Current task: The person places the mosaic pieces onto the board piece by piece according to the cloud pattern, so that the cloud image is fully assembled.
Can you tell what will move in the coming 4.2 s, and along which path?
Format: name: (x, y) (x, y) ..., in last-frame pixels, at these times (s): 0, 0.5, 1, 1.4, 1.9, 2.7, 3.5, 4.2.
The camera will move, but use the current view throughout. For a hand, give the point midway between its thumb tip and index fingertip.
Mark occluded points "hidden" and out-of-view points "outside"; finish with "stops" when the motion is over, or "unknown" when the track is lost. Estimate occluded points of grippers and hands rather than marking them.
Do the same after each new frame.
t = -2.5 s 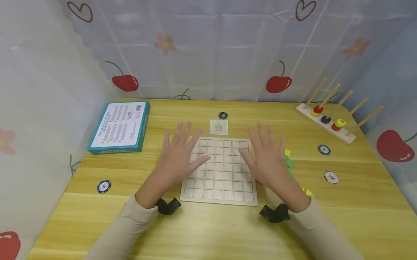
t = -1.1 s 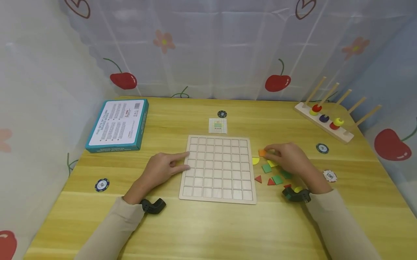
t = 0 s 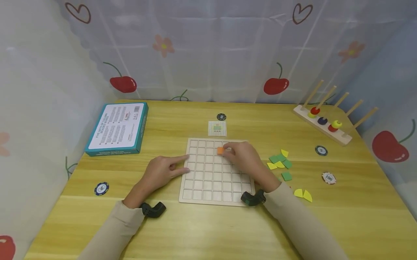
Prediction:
yellow quarter-circle tile: (255, 163) (255, 163) (255, 163) (255, 163) (255, 163) (259, 159) (235, 153) (225, 151)
right hand: (223, 151) (220, 150) (233, 152) (259, 161) (255, 164) (260, 160) (235, 153) (226, 151)

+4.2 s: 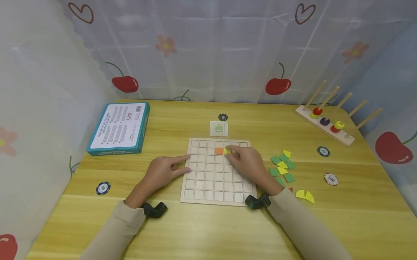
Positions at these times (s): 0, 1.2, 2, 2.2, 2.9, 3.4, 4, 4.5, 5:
yellow quarter-circle tile: (287, 153) (289, 152) (287, 151) (286, 152) (274, 151) (235, 156) (238, 158) stops
right hand: (227, 151) (287, 152) (290, 150) (290, 152) (277, 153) (238, 157) (240, 161) (240, 161) (256, 151)

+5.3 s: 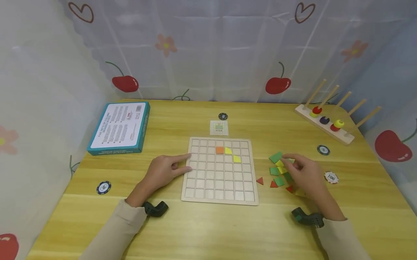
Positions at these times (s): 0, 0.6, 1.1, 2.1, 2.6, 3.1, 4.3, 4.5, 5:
yellow quarter-circle tile: (282, 170) (282, 168) (279, 169) (240, 168) (238, 168) (238, 166) stops
right hand: (283, 159) (286, 171) (284, 171) (242, 172) (243, 169) (240, 169) stops

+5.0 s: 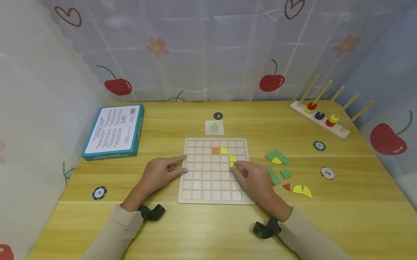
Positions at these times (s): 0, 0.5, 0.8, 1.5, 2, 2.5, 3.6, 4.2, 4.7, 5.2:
yellow quarter-circle tile: (276, 160) (275, 160) (274, 160) (270, 163) (264, 161) (259, 158) (207, 150) stops
right hand: (234, 167) (260, 159) (277, 159) (276, 161) (267, 161) (260, 159) (209, 150) (209, 150) (222, 136) (264, 156)

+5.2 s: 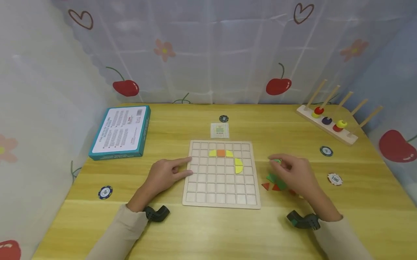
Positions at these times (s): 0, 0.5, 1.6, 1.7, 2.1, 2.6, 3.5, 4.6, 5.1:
yellow quarter-circle tile: (304, 195) (304, 195) (283, 186) (269, 186) (221, 168) (204, 159) stops
yellow quarter-circle tile: (314, 197) (314, 197) (314, 197) (314, 197) (314, 197) (314, 197) (314, 197) (327, 198) (317, 193)
right hand: (270, 160) (307, 193) (287, 188) (273, 188) (225, 170) (208, 159) (225, 155) (329, 193) (317, 194)

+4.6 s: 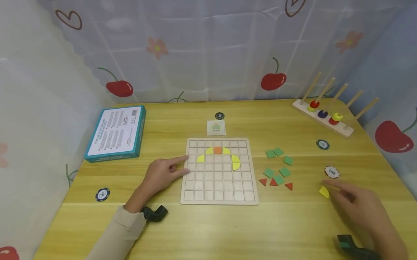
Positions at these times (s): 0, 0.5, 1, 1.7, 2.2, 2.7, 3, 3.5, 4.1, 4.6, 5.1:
yellow quarter-circle tile: (324, 191) (314, 187) (298, 186) (212, 170) (200, 166) stops
right hand: (326, 187) (314, 188) (299, 187) (214, 172) (202, 168) (203, 167) (203, 167) (203, 167) (234, 176) (270, 172) (270, 173)

